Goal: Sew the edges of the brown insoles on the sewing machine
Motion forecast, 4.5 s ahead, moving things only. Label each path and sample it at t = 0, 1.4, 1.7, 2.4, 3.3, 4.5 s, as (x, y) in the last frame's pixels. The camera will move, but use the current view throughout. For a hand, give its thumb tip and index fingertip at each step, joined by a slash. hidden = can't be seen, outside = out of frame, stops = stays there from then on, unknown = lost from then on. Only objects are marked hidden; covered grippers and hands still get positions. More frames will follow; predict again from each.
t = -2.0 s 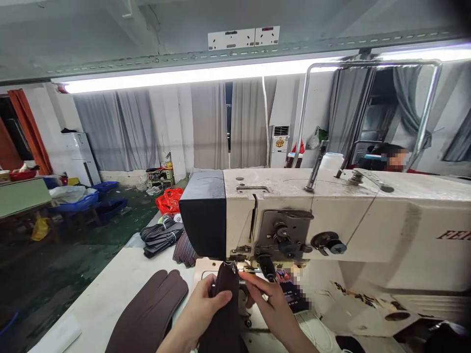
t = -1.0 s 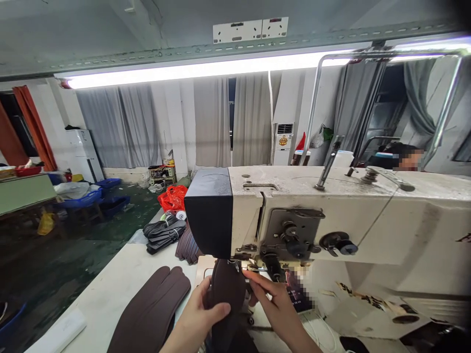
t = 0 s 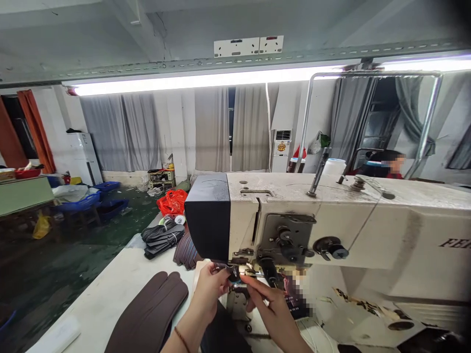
brown insole: (223, 272) (143, 310) stops
brown insole: hidden (223, 339) (230, 326) (227, 308) (224, 305) (231, 284)
left hand: (233, 269)/(229, 267) (201, 321)/(201, 308) (229, 302)/(224, 285) (230, 312)/(224, 280) (233, 292)/(225, 272) (233, 282)/(226, 270)
right hand: (249, 285)/(239, 276) (236, 332)/(232, 315) unknown

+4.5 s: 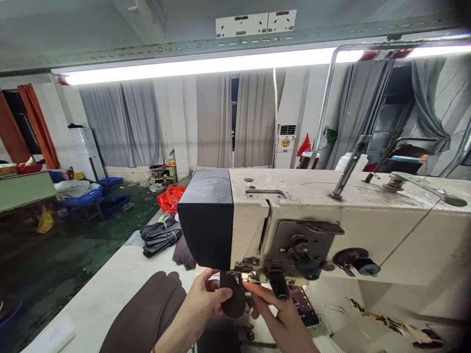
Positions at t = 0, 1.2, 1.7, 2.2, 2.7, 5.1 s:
brown insole: (232, 291) (219, 343) (236, 330) (234, 324) (228, 308) (226, 352)
left hand: (235, 290)/(227, 275) (234, 304)/(230, 293) unknown
right hand: (255, 293)/(242, 283) (252, 292)/(240, 282) (254, 293)/(241, 283) (255, 293)/(241, 283) (254, 292)/(241, 282) (296, 322)/(281, 302)

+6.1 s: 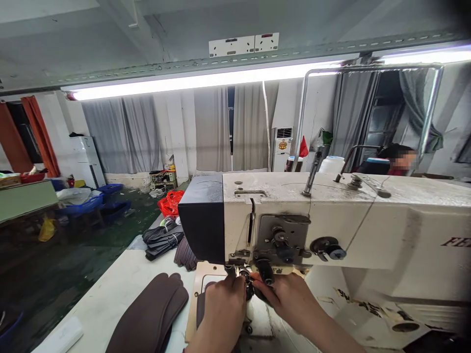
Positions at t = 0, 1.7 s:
small metal thread snips: (259, 280) (423, 267)
right hand: (261, 281)/(258, 286) (385, 261)/(379, 255)

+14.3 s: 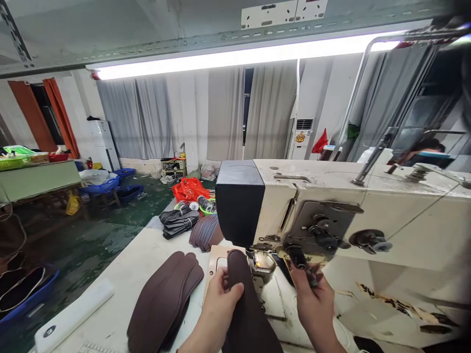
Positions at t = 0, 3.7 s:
brown insole: (246, 309) (248, 283)
left hand: (246, 283)/(239, 273) (252, 299)/(247, 276)
right hand: (297, 262)/(293, 264) (272, 273)/(259, 261)

